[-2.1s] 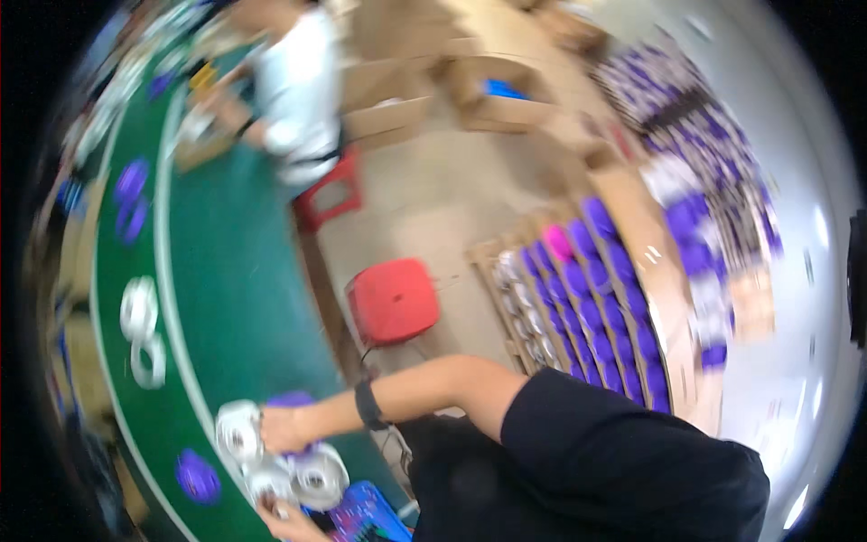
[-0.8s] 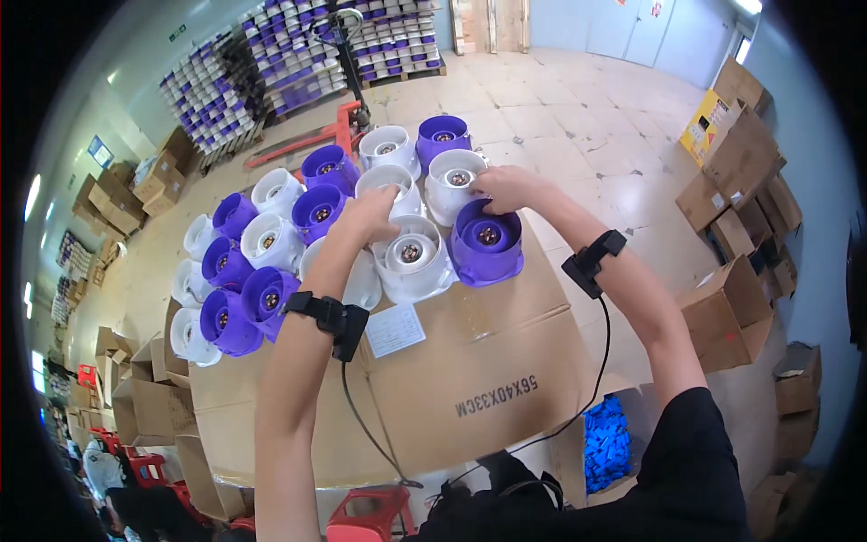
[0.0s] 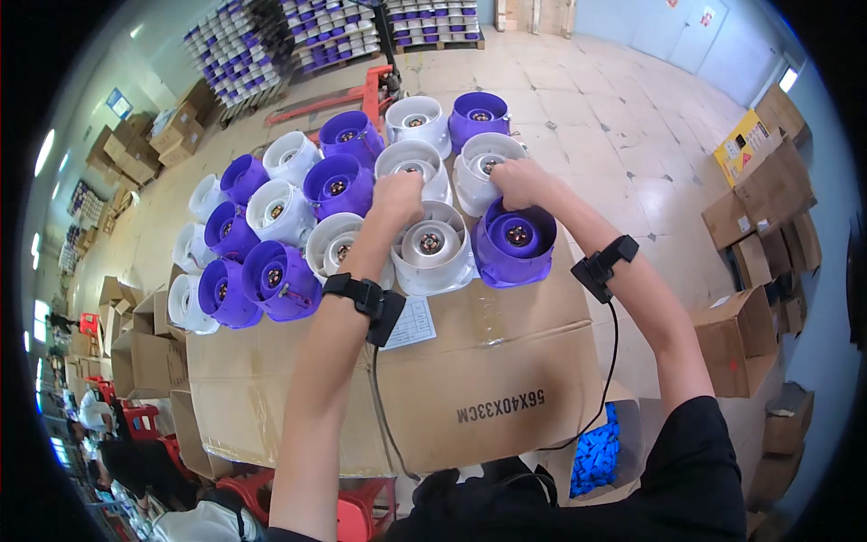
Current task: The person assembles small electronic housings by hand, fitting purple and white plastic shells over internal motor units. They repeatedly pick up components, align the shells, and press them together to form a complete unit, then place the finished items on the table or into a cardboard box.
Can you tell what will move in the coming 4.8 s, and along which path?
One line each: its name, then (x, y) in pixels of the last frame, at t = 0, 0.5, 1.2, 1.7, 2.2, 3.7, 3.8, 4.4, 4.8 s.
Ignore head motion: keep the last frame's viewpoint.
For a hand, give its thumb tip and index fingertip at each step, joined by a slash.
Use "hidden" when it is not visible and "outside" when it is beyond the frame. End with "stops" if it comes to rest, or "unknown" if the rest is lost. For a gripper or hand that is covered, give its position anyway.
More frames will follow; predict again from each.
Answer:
white motor housing: (410, 165) (418, 169) (180, 508) outside outside hidden hidden hidden hidden
white motor housing: (432, 248) (451, 246) (293, 517) outside outside hidden hidden hidden hidden
white motor housing: (489, 169) (520, 167) (309, 162) (184, 529) outside hidden hidden hidden hidden
purple motor housing: (515, 244) (535, 238) (424, 252) (254, 535) outside hidden hidden hidden hidden
white motor housing: (344, 249) (344, 249) (344, 249) (344, 249) (344, 249) (344, 249) (344, 249) (344, 249) (360, 256)
left hand: (411, 211)/(411, 197) (430, 211)/(430, 198) (240, 504)/(222, 489) outside outside outside/(282, 540) outside/(275, 533) (255, 258)/(258, 222) (278, 244)/(287, 214)
right hand: (511, 200)/(505, 187) (547, 201)/(544, 192) (420, 256)/(405, 228) (231, 540)/(211, 533) outside (311, 451)/(299, 437) (314, 428)/(302, 412) (366, 218)/(354, 189) (370, 213)/(362, 195)

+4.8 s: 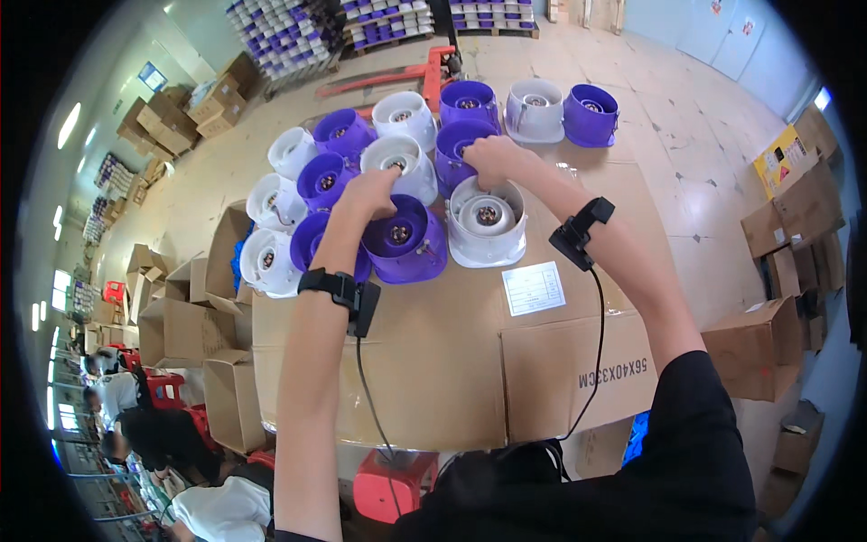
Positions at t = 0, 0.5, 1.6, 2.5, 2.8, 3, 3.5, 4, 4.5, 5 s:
white motor housing: (398, 165) (399, 169) (367, 214) outside outside outside outside outside stops
purple motor housing: (404, 240) (405, 244) (393, 308) outside outside outside outside outside stops
purple motor housing: (465, 149) (485, 155) (501, 279) outside outside outside outside outside outside outside
white motor housing: (486, 222) (491, 226) (528, 363) outside outside outside outside outside stops
left hand: (385, 204)/(395, 174) (388, 204)/(395, 190) (353, 273)/(359, 259) outside outside outside outside outside outside (428, 535)/(421, 536)
right hand: (490, 182)/(479, 165) (504, 194)/(497, 178) (526, 330)/(526, 326) (411, 466)/(404, 450) (332, 529)/(325, 523) outside outside outside outside outside

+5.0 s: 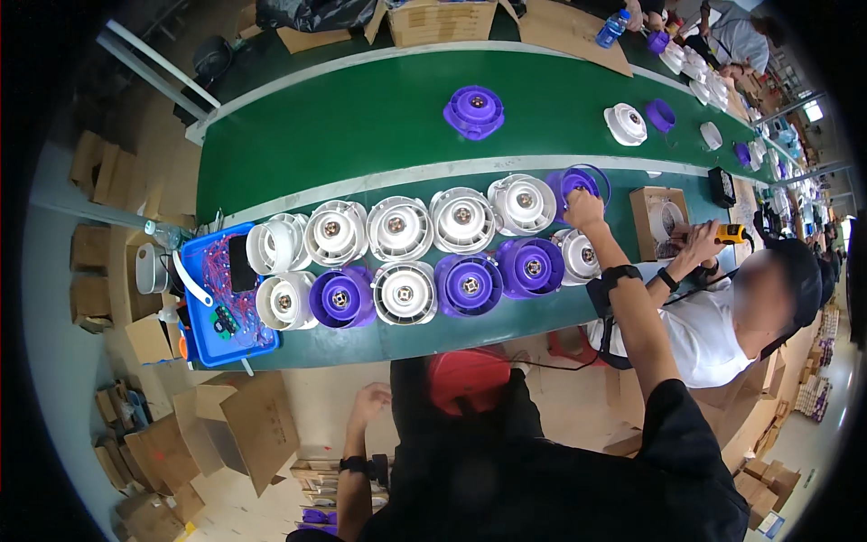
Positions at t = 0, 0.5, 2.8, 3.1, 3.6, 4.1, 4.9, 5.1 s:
purple motor housing: (574, 192) (575, 190) (442, 154) stops
purple shell ring: (585, 186) (597, 174) (334, 137) (391, 171) stops
left hand: (381, 396)/(389, 388) (289, 360)/(286, 361) (303, 363)/(314, 372) (308, 366)/(323, 371) (371, 356)/(361, 350) (391, 342)/(388, 331) (407, 361)/(412, 343) (410, 365)/(417, 346)
right hand: (569, 214)/(573, 203) (579, 203)/(586, 193) (312, 177)/(316, 164) (448, 293)/(437, 297) (553, 319)/(543, 316) (556, 319)/(551, 311) (581, 274)/(587, 257) (583, 271)/(590, 252)

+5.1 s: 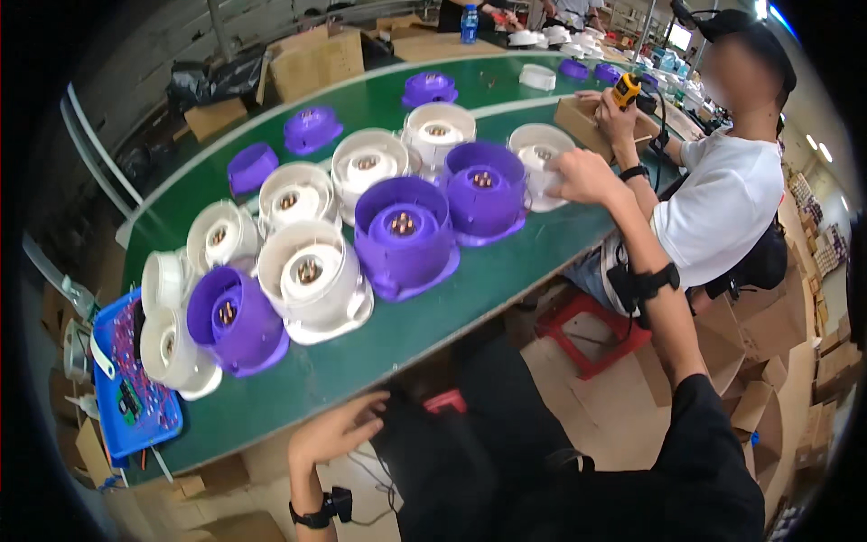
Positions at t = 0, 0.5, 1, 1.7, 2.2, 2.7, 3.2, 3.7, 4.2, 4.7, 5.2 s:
white motor housing: (540, 163) (548, 158) (555, 155) (577, 145) (449, 335) (374, 364) (324, 306) (278, 297) (332, 410) (372, 418) (374, 418)
white shell ring: hidden hidden hidden hidden hidden (326, 325) (369, 411) (377, 258) (250, 99) (219, 183) (177, 205)
left hand: (381, 426)/(385, 397) (281, 378)/(287, 366) (302, 364)/(307, 357) (306, 377)/(311, 371) (332, 463)/(310, 345) (279, 391)/(304, 345) (220, 364)/(237, 328) (211, 345)/(194, 318) (238, 433)/(243, 381) (271, 441)/(278, 392) (253, 439)/(262, 382)
right hand: (555, 194)/(548, 170) (547, 178)/(547, 160) (540, 181)/(541, 157) (567, 160)/(585, 149) (526, 372)/(507, 360) (444, 372)/(405, 381) (489, 389)/(446, 409) (488, 340)/(466, 318) (367, 122)/(346, 98) (240, 178)/(235, 174) (188, 289)/(196, 283)

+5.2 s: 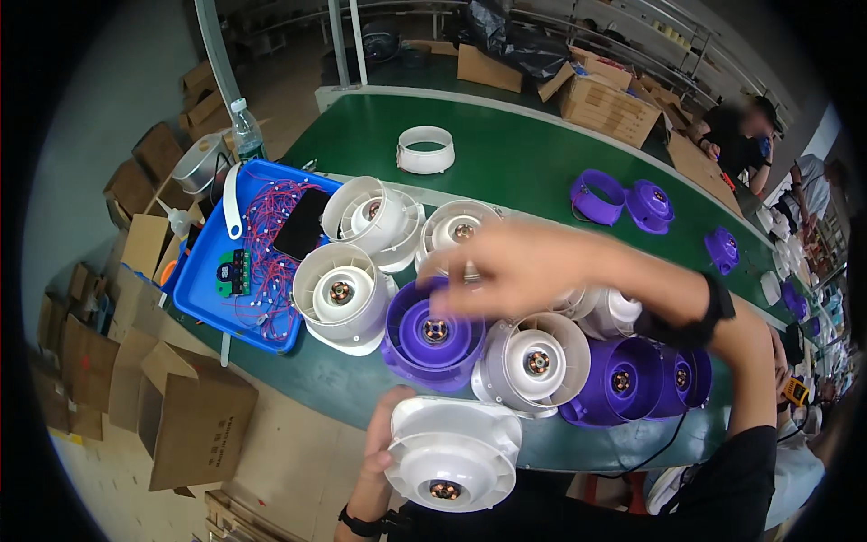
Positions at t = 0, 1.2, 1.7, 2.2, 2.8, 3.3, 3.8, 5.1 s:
white motor housing: (452, 454) (518, 169) stops
left hand: (386, 455)/(411, 391) (366, 406)/(376, 402) (373, 396)/(384, 394) (609, 416)/(626, 422) (658, 390)/(669, 364) (625, 385)/(635, 347) (592, 364)/(606, 319) (659, 337)/(693, 273)
right hand: (442, 314)/(435, 287) (536, 174)/(544, 182) (662, 234)/(639, 238) (778, 350)/(766, 331) (684, 413)/(690, 397) (597, 422)/(600, 397) (585, 393)/(587, 380) (780, 316)/(784, 271)

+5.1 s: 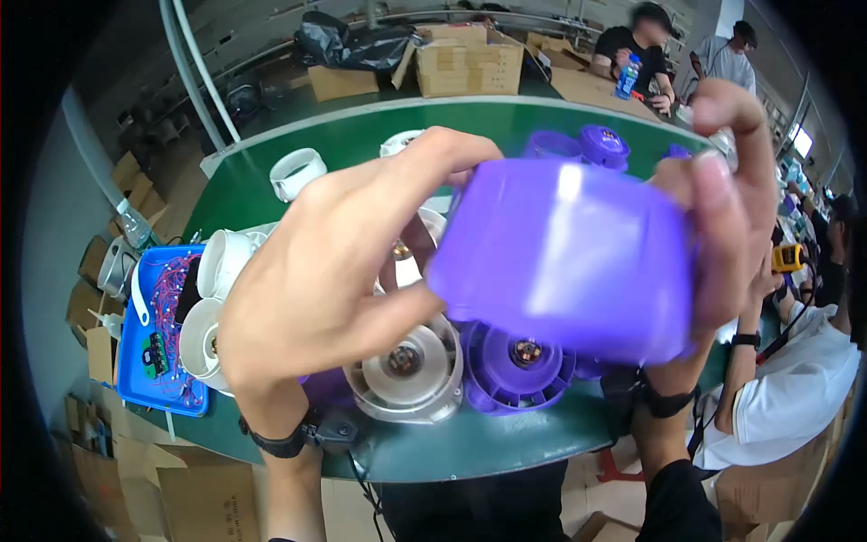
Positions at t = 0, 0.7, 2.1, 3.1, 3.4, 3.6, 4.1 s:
purple shell ring: (562, 260) (448, 218) (485, 207) (515, 186) (530, 153) (513, 110) (526, 125)
left hand: (479, 276)/(492, 160) (353, 251)/(414, 164) (457, 223)/(437, 89) (546, 215)/(467, 76) (518, 168)/(442, 104) (459, 108)/(414, 101) (523, 213)/(438, 155)
right hand: (695, 144)/(671, 85) (469, 260)/(422, 155) (578, 170)/(529, 228) (567, 145)/(554, 205) (686, 105)/(603, 104) (658, 63)/(600, 30) (658, 104)/(593, 26)

